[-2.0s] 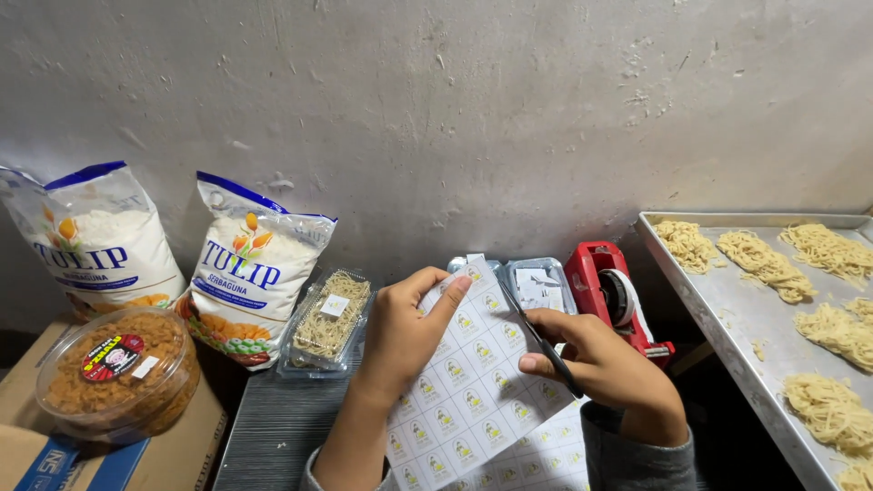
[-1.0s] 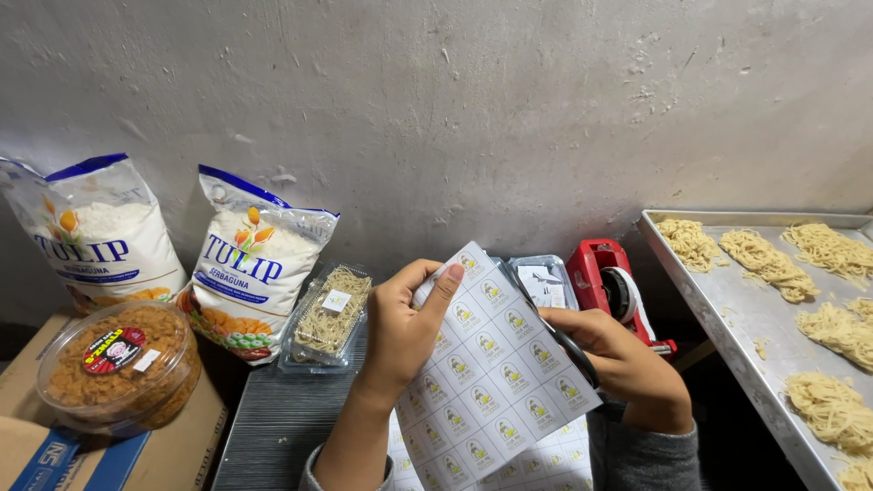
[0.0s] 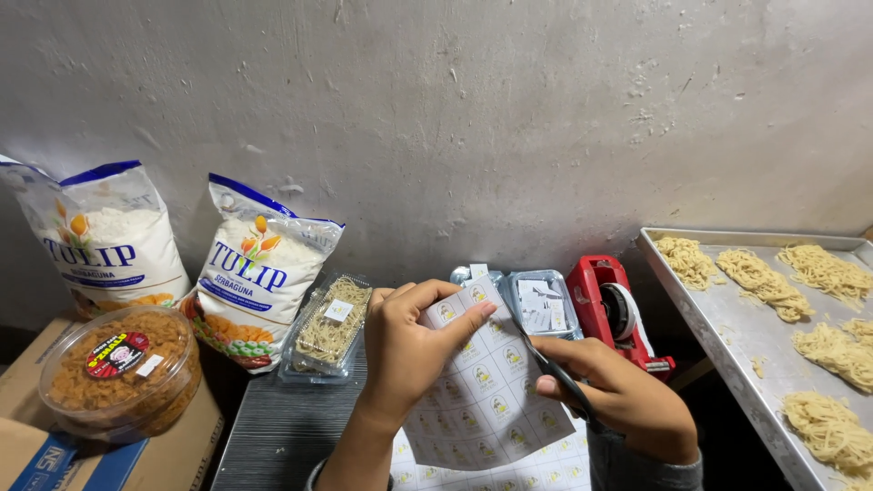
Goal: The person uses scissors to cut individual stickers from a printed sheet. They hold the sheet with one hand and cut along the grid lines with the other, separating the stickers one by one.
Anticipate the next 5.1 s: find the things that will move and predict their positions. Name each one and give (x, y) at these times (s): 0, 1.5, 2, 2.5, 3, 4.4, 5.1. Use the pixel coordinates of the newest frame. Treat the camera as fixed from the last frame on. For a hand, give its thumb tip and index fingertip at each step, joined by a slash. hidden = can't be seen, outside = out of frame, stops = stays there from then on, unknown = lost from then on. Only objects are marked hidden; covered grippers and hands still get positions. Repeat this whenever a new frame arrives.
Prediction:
printed sticker sheet: (484, 375) (487, 384) (480, 388) (480, 391) (483, 394) (489, 399) (489, 397)
left hand: (488, 309)/(461, 305) (488, 300)/(468, 312) (488, 303)/(471, 316) (491, 307)/(471, 320) (490, 311)/(472, 323) (501, 319)/(484, 328) (500, 316)/(479, 329)
right hand: (533, 384)/(504, 353) (530, 378)/(506, 361) (527, 378)/(504, 362) (527, 378)/(505, 364) (521, 378)/(508, 368) (529, 380)/(513, 372) (526, 377)/(529, 378)

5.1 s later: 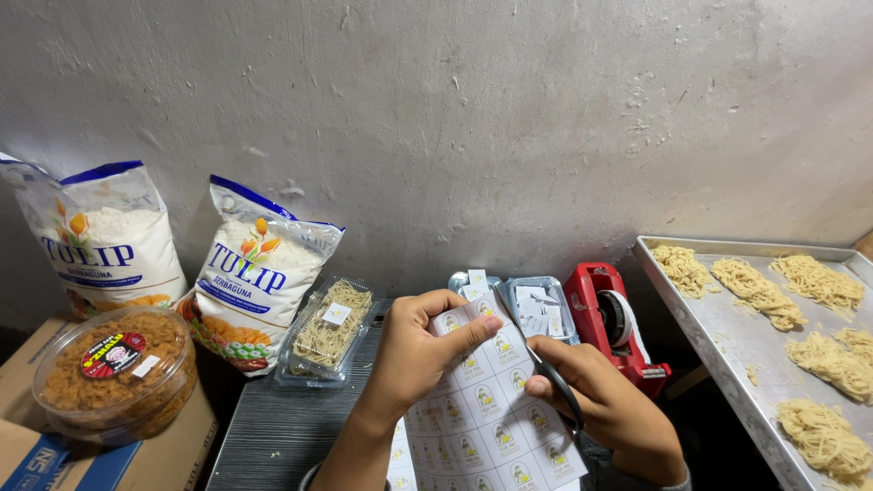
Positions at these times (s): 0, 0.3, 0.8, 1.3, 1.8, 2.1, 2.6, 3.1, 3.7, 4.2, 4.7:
printed sticker sheet: (488, 402) (486, 401) (490, 405) (508, 330) (548, 259) (513, 215) (490, 238) (444, 234) (366, 226) (392, 239) (404, 239)
black-handled scissors: (543, 368) (541, 365) (581, 320) (599, 315) (700, 312) (654, 304) (660, 303) (586, 319) (479, 379) (490, 366) (494, 370)
left hand: (499, 322)/(478, 334) (497, 319)/(480, 330) (505, 326)/(487, 334) (455, 291)/(457, 291) (556, 372)/(568, 380) (480, 304)/(494, 290) (489, 322)/(487, 337) (480, 318)/(472, 341) (449, 308)/(449, 330) (472, 321)/(460, 348) (474, 319)/(464, 325)
right hand: (525, 383)/(527, 384) (522, 379)/(524, 380) (552, 338)/(548, 318) (569, 320)/(589, 290) (642, 291)/(683, 288) (596, 303)/(628, 287) (597, 300)/(624, 275) (535, 321)/(559, 290) (462, 415)/(441, 359) (479, 406)/(453, 345) (482, 407)/(458, 346)

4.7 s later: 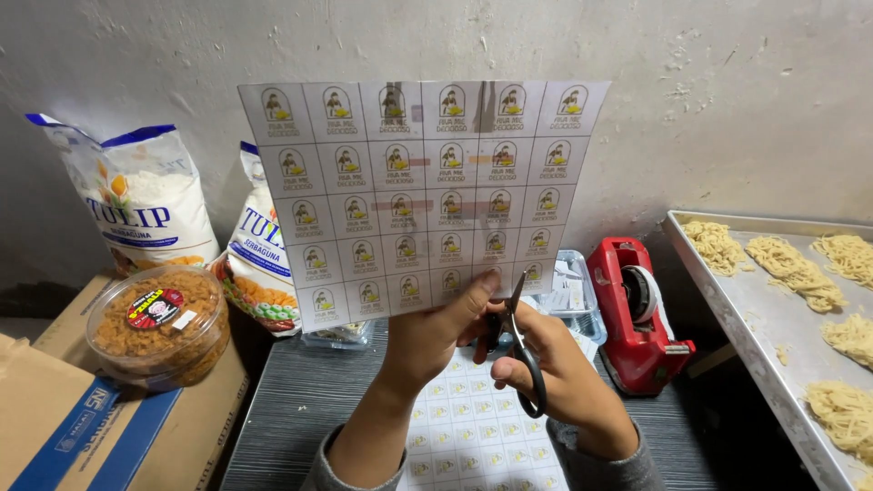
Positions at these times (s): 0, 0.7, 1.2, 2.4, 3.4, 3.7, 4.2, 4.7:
printed sticker sheet: (426, 202) (419, 196) (420, 195) (420, 193) (412, 199) (408, 199) (418, 202) (438, 206)
black-handled scissors: (511, 334) (508, 331) (508, 333) (505, 327) (503, 319) (502, 319) (509, 317) (519, 314)
left hand: (493, 283)/(483, 289) (488, 281)/(471, 298) (493, 283)/(490, 312) (493, 279)/(469, 338) (492, 276)/(490, 311) (488, 277)/(484, 300) (493, 281)/(491, 283) (509, 294)/(494, 345)
right hand: (499, 368)/(477, 311) (494, 362)/(468, 316) (494, 361)/(468, 319) (492, 355)/(477, 332) (475, 340)/(483, 334) (473, 342)/(481, 333) (478, 337)/(492, 330) (488, 328)/(502, 341)

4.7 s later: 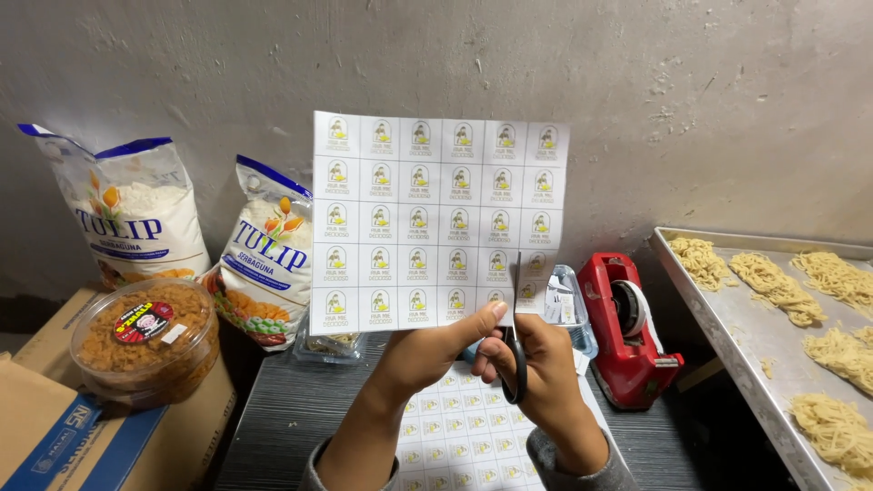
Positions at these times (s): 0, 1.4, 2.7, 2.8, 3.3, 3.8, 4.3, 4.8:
printed sticker sheet: (436, 221) (471, 232) (496, 247) (496, 251) (504, 254) (520, 265) (528, 269) (527, 276)
black-handled scissors: (514, 327) (535, 328) (555, 321) (557, 321) (565, 315) (581, 311) (590, 304) (603, 299)
left hand: (505, 307)/(491, 358) (521, 322)/(503, 361) (534, 337)/(535, 284) (536, 333)/(540, 285) (543, 344)/(539, 288) (544, 358)/(539, 290) (550, 359)/(551, 300) (553, 369)/(566, 314)
right hand: (484, 341)/(497, 354) (511, 328)/(501, 362) (527, 325)/(545, 346) (530, 318)/(556, 348) (539, 316)/(554, 350) (552, 310)/(552, 339) (562, 302)/(576, 254) (574, 297)/(586, 251)

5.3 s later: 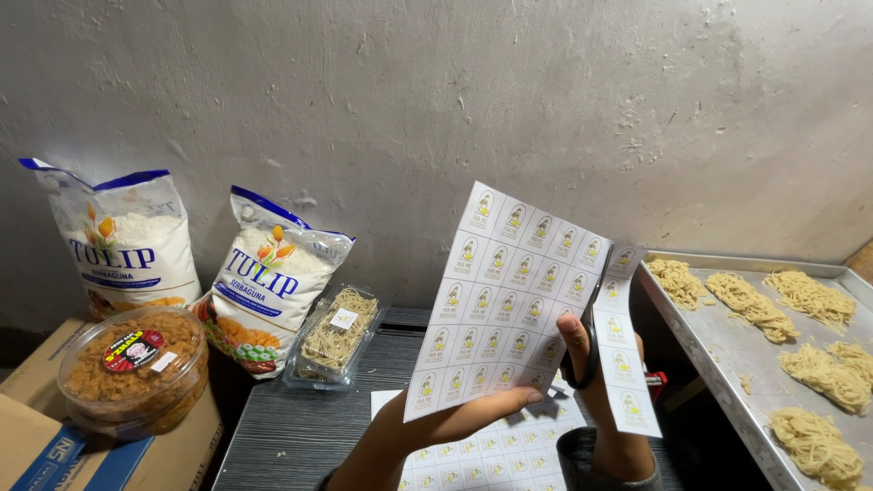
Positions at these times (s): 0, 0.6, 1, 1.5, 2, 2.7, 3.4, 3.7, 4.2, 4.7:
printed sticker sheet: (510, 306) (516, 311) (489, 282) (472, 249) (416, 229) (430, 240) (423, 236) (420, 236) (428, 238) (449, 245)
black-handled scissors: (589, 319) (594, 324) (588, 318) (585, 317) (494, 371) (497, 356) (495, 354) (494, 353) (496, 351) (505, 347)
left hand: (539, 396)/(553, 366) (539, 406)/(543, 394) (519, 376)/(527, 325) (478, 322)/(477, 291) (460, 300)/(457, 317) (479, 307)/(461, 355) (468, 306)/(463, 312) (466, 306)/(463, 324) (467, 307)/(451, 272) (478, 316)/(473, 285)
right hand: (558, 319)/(565, 318) (567, 312)/(568, 304) (554, 314)/(553, 313) (547, 317)/(549, 306) (468, 387)/(460, 363) (477, 375)/(465, 344) (468, 369)/(478, 370) (466, 370)/(482, 370) (466, 368)/(476, 362) (473, 363)/(482, 361)

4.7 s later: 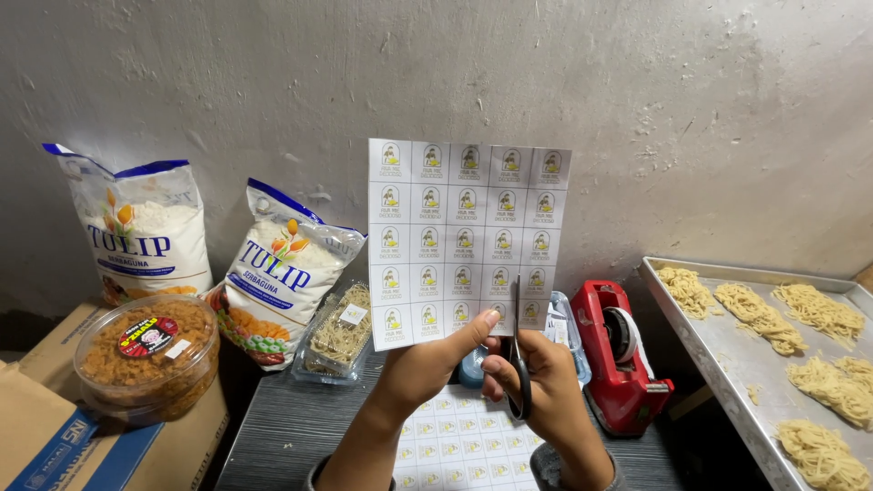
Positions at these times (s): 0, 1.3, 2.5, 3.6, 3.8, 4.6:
printed sticker sheet: (465, 243) (485, 253) (508, 261) (529, 272) (533, 275) (557, 279)
black-handled scissors: (516, 346) (534, 347) (545, 344) (562, 344) (566, 343) (594, 345)
left hand: (493, 314)/(487, 284) (517, 330)/(515, 361) (518, 336)/(525, 307) (534, 351)/(541, 341) (530, 356)/(537, 345) (546, 365)/(543, 312)
right hand: (484, 361)/(492, 360) (505, 351)/(516, 373) (518, 339)/(516, 372) (539, 337)/(534, 304) (546, 337)/(544, 361) (565, 356)/(569, 306)

